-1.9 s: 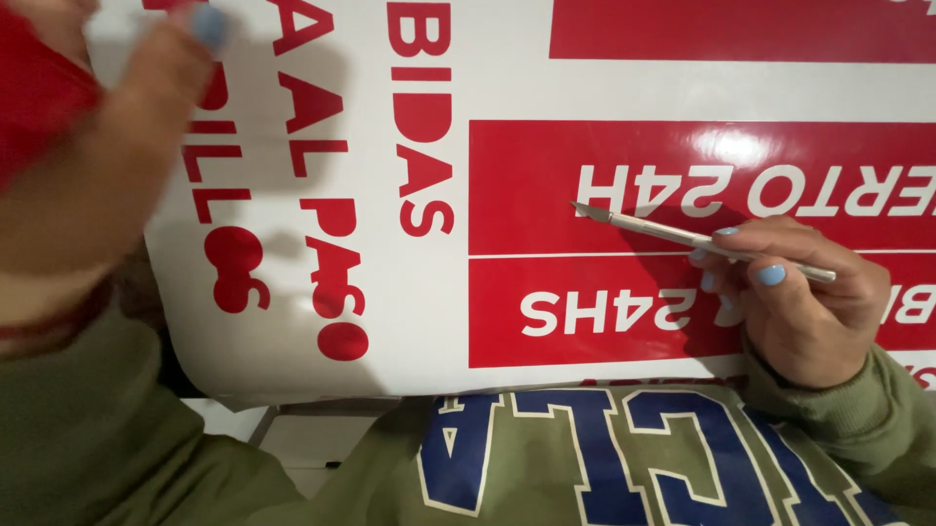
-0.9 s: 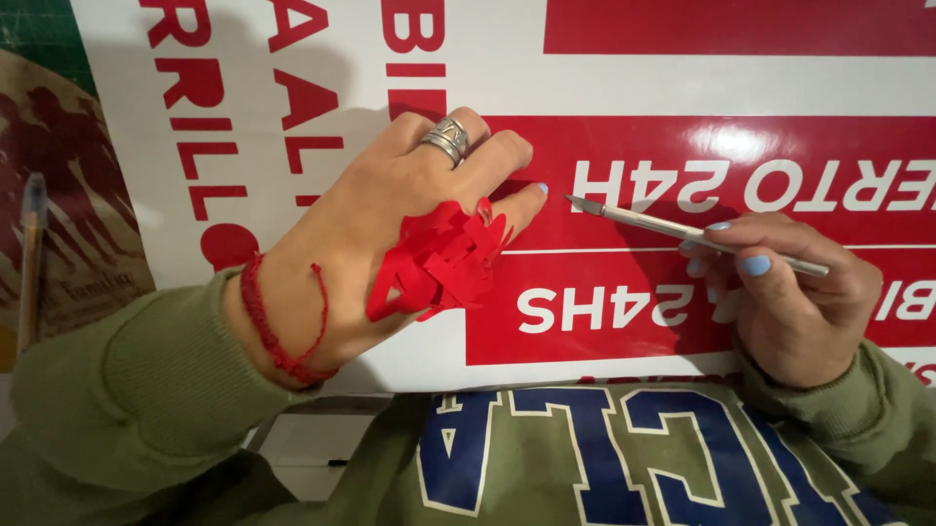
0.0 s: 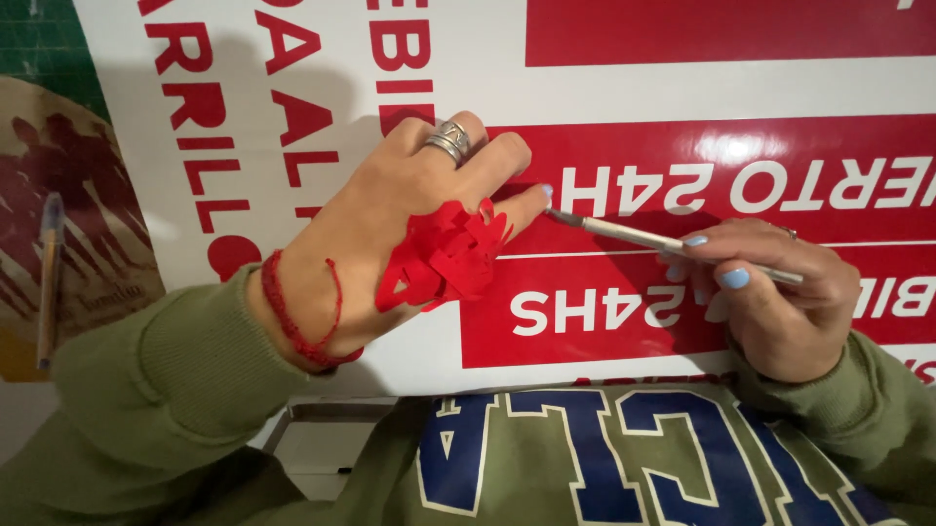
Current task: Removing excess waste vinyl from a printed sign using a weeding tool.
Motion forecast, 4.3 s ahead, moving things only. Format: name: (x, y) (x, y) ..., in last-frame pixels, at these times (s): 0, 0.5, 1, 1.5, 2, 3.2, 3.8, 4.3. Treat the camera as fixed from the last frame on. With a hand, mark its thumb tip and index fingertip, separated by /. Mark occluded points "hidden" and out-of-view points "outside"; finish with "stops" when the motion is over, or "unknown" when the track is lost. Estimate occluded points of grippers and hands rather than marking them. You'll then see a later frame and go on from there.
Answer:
silver craft knife: (674, 245) (672, 243) (668, 242) (666, 241) (849, 378) (924, 420) (676, 470) (734, 443)
clump of red vinyl scraps: (443, 256) (423, 237) (406, 158) (303, 235) (370, 319) (586, 455) (641, 506) (582, 433)
left hand: (481, 193)/(513, 192) (481, 202)/(509, 207) (505, 145)/(514, 174) (474, 201)/(510, 153) (474, 308)/(458, 200) (703, 481)/(753, 413) (725, 507)/(741, 456) (637, 403)/(640, 392)
right hand: (731, 260)/(702, 244) (730, 252)/(699, 240) (724, 252)/(694, 240) (725, 255)/(694, 238) outside/(906, 411) (848, 450)/(866, 465) outside/(673, 490) outside/(702, 459)

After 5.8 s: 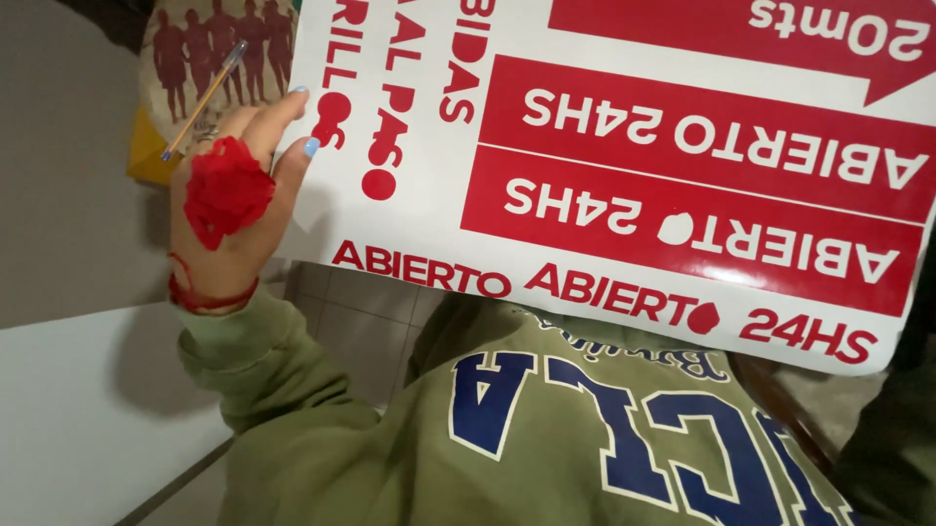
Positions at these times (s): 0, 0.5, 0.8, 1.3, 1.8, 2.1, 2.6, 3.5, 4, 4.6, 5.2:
silver craft knife: hidden hidden hidden outside (560, 11) (561, 14) (560, 14) (556, 15) (562, 12) (550, 33) (546, 33)
red and white vinyl sign sheet: (614, 117) (603, 113) (593, 91) stops
clump of red vinyl scraps: (227, 190) (266, 182) (303, 131) (372, 97) (382, 105) (382, 105) (379, 100) (413, 30) (356, 24) (340, 52) (376, 75)
left hand: (302, 139)/(300, 98) (339, 148)/(349, 104) (382, 142)/(386, 80) (436, 129)/(435, 45) (441, 121)/(448, 61) (439, 118)/(446, 63) (438, 115)/(446, 63) (461, 22)/(456, 39) (421, 26)/(424, 21) (421, 48)/(400, 47) (433, 59)/(439, 65)

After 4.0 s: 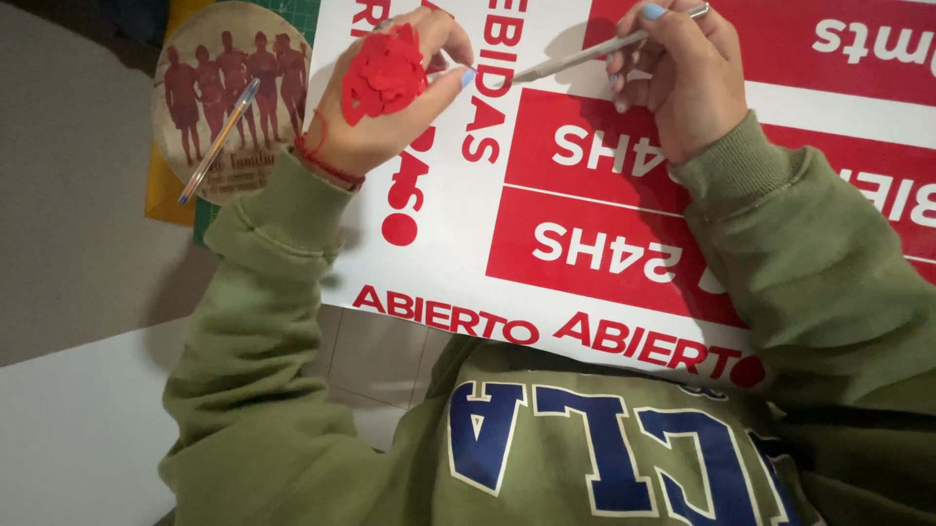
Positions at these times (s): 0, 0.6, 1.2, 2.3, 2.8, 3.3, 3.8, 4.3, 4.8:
silver craft knife: (607, 47) (593, 69) (589, 71) (578, 70) (623, 11) (577, 17) (606, 14) (584, 31) (541, 66)
clump of red vinyl scraps: (383, 73) (367, 105) (404, 121) (414, 98) (371, 100) (418, 131) (443, 176) (449, 225) (448, 245)
left hand: (453, 71)/(456, 65) (453, 95)/(431, 97) (464, 102)/(471, 107) (476, 91)/(489, 97) (459, 92)/(480, 81) (514, 133)/(563, 86) (546, 162)/(560, 79) (550, 202)/(549, 110) (521, 187)/(466, 98)
right hand: (645, 14)/(623, 37) (614, 30)/(599, 57) (602, 36)/(588, 60) (592, 41)/(575, 66) outside/(624, 18) (570, 84)/(560, 64) (585, 75)/(591, 83) (565, 99)/(573, 94) (553, 134)/(552, 133)

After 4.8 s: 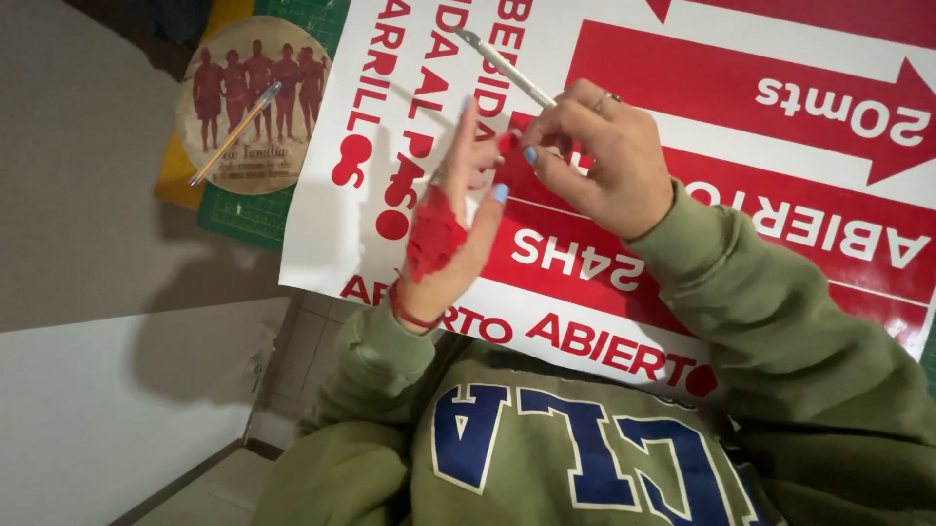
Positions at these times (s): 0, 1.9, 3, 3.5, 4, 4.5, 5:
silver craft knife: (526, 85) (534, 125) (517, 75) (515, 78) (512, 81) (510, 80) (497, 83)
clump of red vinyl scraps: (434, 234) (413, 277) (348, 178) (368, 137) (369, 127) stops
left hand: (504, 189)/(461, 104) (457, 239)/(455, 189) (399, 168)/(403, 117) (398, 127)/(409, 96) (385, 108)/(411, 90) (380, 110)/(419, 86) (386, 107)/(420, 91)
right hand: (534, 143)/(534, 142) (554, 124)/(526, 114) (522, 57)/(515, 68) (523, 64)/(507, 73) (517, 67)/(502, 78) (513, 65)/(499, 77) (498, 75)/(484, 80)

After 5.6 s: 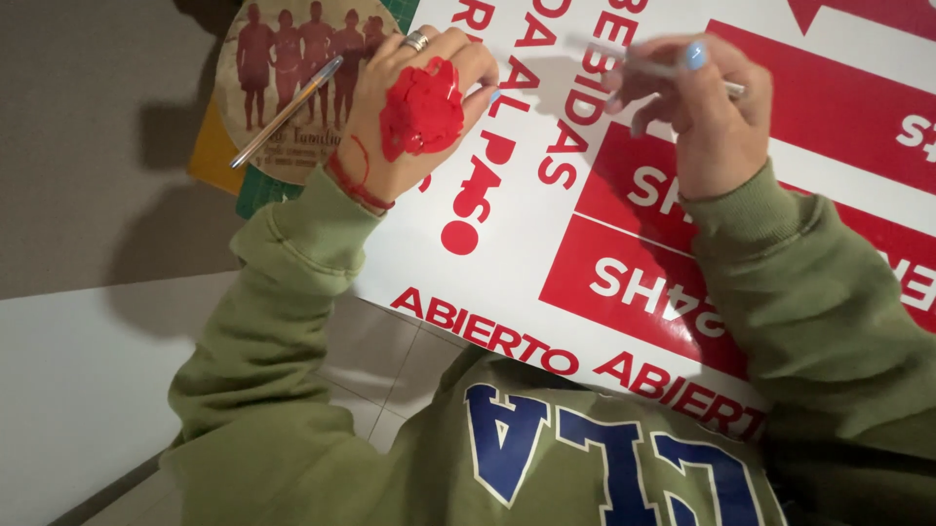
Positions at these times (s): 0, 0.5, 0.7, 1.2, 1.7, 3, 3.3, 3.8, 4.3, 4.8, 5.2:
silver craft knife: (658, 70) (601, 90) (627, 80) (538, 147) (638, 104) (621, 113) (612, 120) (608, 120) (605, 121) (601, 124) (619, 118)
clump of red vinyl scraps: (421, 108) (467, 165) (480, 163) (502, 183) (408, 228) (410, 247) (407, 215) (410, 204) (427, 198) (431, 184) (438, 171)
left hand: (474, 75)/(478, 84) (561, 135)/(535, 126) (575, 147)/(544, 136) (568, 168)/(573, 156) (390, 251)/(447, 151) (521, 259)/(460, 260) (478, 184)/(490, 171) (471, 174)/(484, 154) (474, 170)/(492, 145) (474, 155)/(503, 141) (481, 134)/(486, 146)
right hand: (690, 42)/(631, 61) (569, 141)/(572, 135) (598, 116)/(595, 118) (544, 173)/(528, 171) (642, 80)/(604, 91) (633, 76)/(627, 103) (612, 84)/(604, 116) (608, 84)/(600, 117) (598, 94)/(589, 121) (595, 100)/(586, 128) (635, 78)/(613, 114)

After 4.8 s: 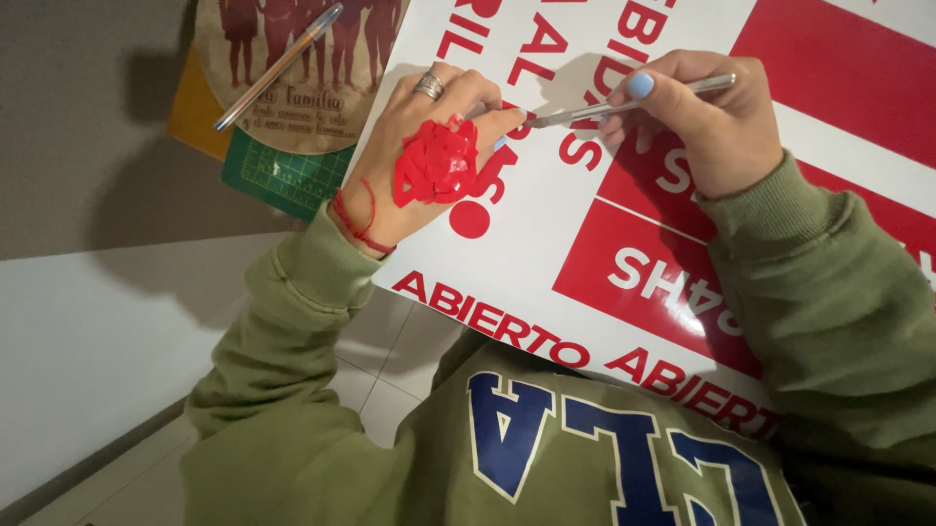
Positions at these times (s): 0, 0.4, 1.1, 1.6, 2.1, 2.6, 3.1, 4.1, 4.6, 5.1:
silver craft knife: (632, 102) (652, 97) (617, 86) (560, 108) (615, 111) (625, 119) (622, 128) (616, 134) (606, 134) (615, 136)
clump of red vinyl scraps: (436, 162) (444, 149) (443, 172) (517, 192) (384, 239) (420, 251) (418, 251) (434, 232) (416, 217) (382, 226)
left hand: (485, 131)/(518, 117) (494, 108)/(499, 122) (537, 151)/(559, 117) (547, 162)/(539, 123) (430, 220)/(459, 158) (480, 210)/(495, 184) (472, 199)/(488, 180) (477, 182)/(493, 145) (482, 172)/(490, 151) (461, 190)/(452, 179)
right hand: (628, 74)/(613, 107) (676, 50)/(645, 91) (593, 128)/(599, 136) (549, 184)/(577, 178) (635, 110)/(586, 112) (646, 83)/(630, 114) (626, 90)/(613, 124) (612, 100)/(600, 131) (609, 109)/(593, 135) (616, 102)/(603, 132)

